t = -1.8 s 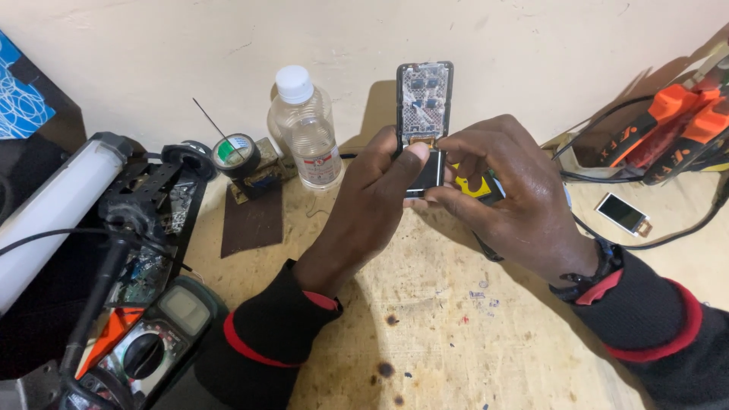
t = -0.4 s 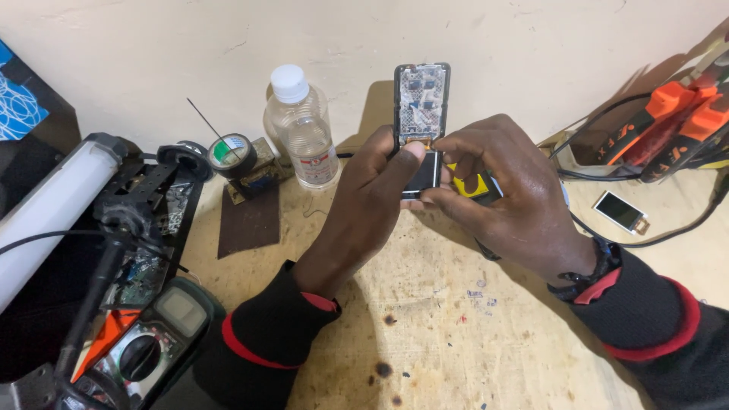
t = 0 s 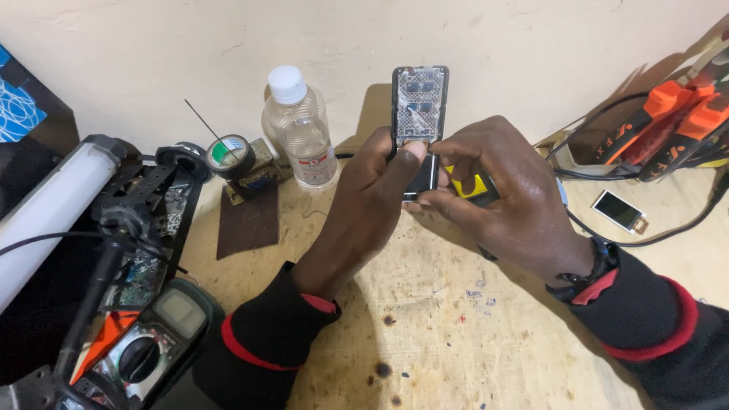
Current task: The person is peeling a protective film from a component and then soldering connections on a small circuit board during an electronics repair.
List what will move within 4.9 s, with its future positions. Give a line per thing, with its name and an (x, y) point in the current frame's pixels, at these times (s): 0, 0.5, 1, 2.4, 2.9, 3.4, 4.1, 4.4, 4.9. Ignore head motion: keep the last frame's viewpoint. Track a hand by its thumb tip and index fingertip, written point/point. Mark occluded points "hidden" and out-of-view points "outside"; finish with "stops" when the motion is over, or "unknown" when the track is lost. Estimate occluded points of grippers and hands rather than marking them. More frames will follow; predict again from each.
opened phone with exposed circuit board: (418, 129) (419, 129) (420, 131) (422, 133) (419, 133) (429, 138) (421, 133) stops
right hand: (418, 195)/(432, 154) (418, 197)/(435, 153) (416, 199)/(430, 152) (414, 200)/(437, 165) (415, 205)/(439, 162) (447, 156)/(453, 148) (428, 204)/(438, 143) stops

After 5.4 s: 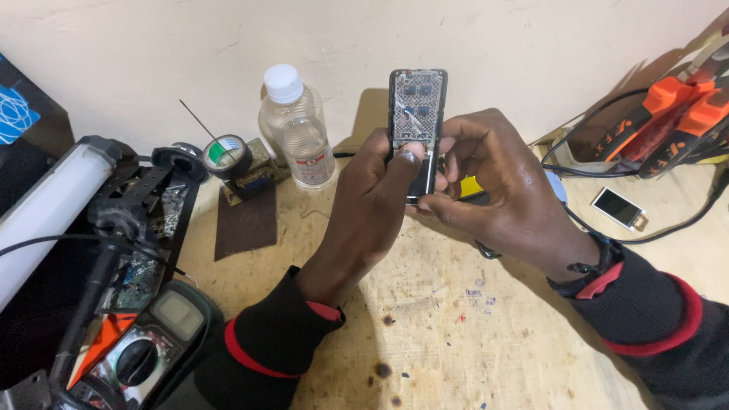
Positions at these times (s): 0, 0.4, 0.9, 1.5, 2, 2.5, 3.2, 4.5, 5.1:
opened phone with exposed circuit board: (416, 131) (428, 137) (440, 144) stops
left hand: (416, 146)/(434, 153) (422, 150)/(437, 162) (432, 164)/(446, 166) (428, 157)/(436, 167) (428, 154)/(430, 161) (431, 158)/(436, 159) (429, 164)/(437, 162) (429, 162)/(440, 159) (429, 158)/(434, 162)
right hand: (426, 205)/(435, 135) (447, 159)/(446, 159) (452, 158)/(462, 166) (443, 160)/(457, 171) (440, 165)/(453, 170) (442, 163)/(458, 171) (444, 158)/(461, 171) (441, 163)/(465, 172) (441, 162)/(458, 174)

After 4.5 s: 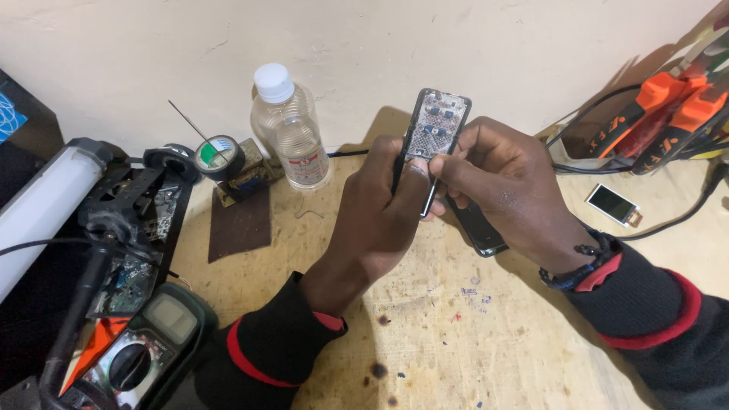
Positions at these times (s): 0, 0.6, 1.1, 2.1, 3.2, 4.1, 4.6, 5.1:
opened phone with exposed circuit board: (431, 146) (427, 144) (426, 142) (483, 128) (531, 136) (410, 138) (390, 131) (388, 128)
black corded soldering iron: (91, 289) (91, 289) (91, 289) (91, 289) (185, 255) (553, 151) (492, 191) (485, 176)
left hand: (421, 161)/(432, 158) (420, 156)/(426, 161) (420, 156)/(430, 156) (482, 151)/(484, 158) (519, 152)/(523, 158) (407, 143)/(416, 127) (374, 148)/(387, 146) (374, 148)/(382, 143)
right hand: (433, 161)/(457, 170) (433, 161)/(450, 172) (435, 163)/(443, 171) (460, 155)/(461, 150) (229, 233)/(220, 227) (573, 137)/(549, 151) (475, 185)/(503, 169) (474, 171)/(499, 160)

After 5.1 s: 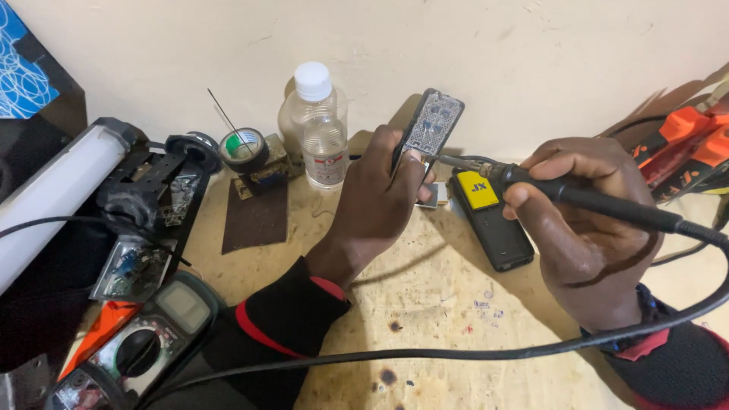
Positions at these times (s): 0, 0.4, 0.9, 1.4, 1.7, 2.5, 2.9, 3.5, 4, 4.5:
black corded soldering iron: (564, 191) (556, 192) (549, 195) (538, 196) (536, 196) (536, 195) (538, 198) (544, 202) (540, 199) (541, 196)
right hand: (517, 186)/(544, 177) (513, 164)/(521, 190) (510, 175)/(531, 180) (498, 173)/(512, 188) (492, 171)/(502, 197) (500, 172)/(519, 181) (502, 175)/(510, 202) (506, 176)/(510, 211) (500, 173)/(510, 203) (506, 175)/(525, 181)

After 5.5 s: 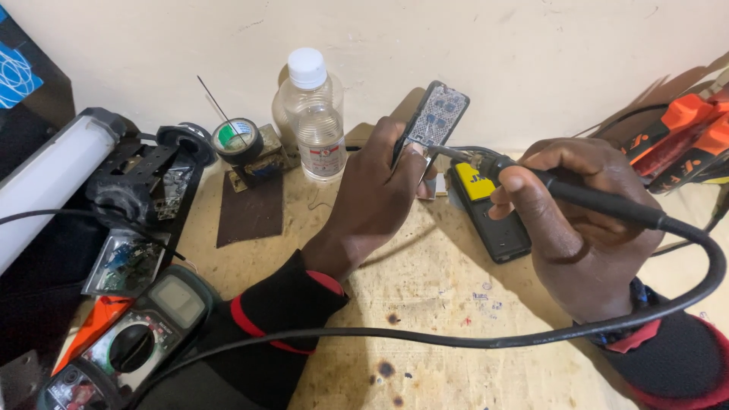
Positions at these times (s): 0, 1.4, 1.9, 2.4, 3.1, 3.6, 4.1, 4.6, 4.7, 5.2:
left hand: (413, 148)/(425, 143) (413, 150)/(429, 149) (413, 147)/(431, 149) (409, 149)/(427, 147) (406, 144)/(431, 150) (412, 154)/(430, 162) (410, 155)/(423, 164) (413, 154)/(434, 151) (410, 155)/(420, 167) (410, 157)/(430, 163)
right hand: (508, 162)/(517, 187) (512, 168)/(534, 165) (508, 165)/(526, 170) (507, 163)/(513, 191) (510, 164)/(521, 182) (504, 167)/(511, 196) (504, 166)/(514, 188) (498, 169)/(508, 186) (500, 169)/(513, 179) (501, 172)/(523, 170)

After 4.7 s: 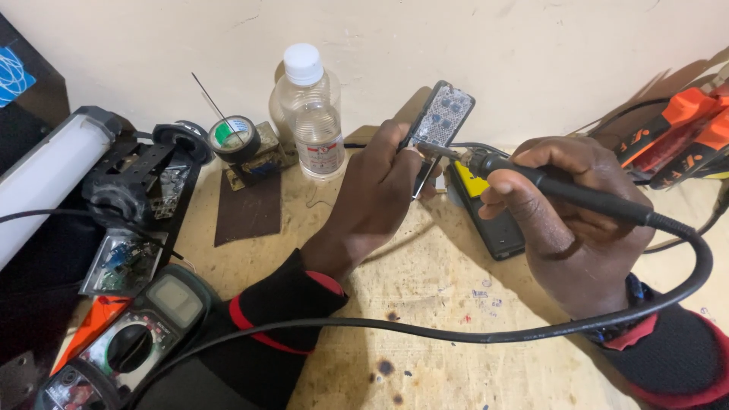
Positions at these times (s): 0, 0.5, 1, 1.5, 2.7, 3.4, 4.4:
left hand: (408, 152)/(418, 164) (407, 154)/(428, 160) (408, 152)/(430, 151) (407, 154)/(420, 163) (406, 151)/(407, 166) (408, 152)/(433, 149) (405, 149)/(418, 163)
right hand: (498, 166)/(512, 176) (499, 169)/(521, 166) (505, 168)/(511, 179) (502, 167)/(524, 164) (507, 167)/(526, 165) (506, 160)/(513, 178) (504, 160)/(504, 197)

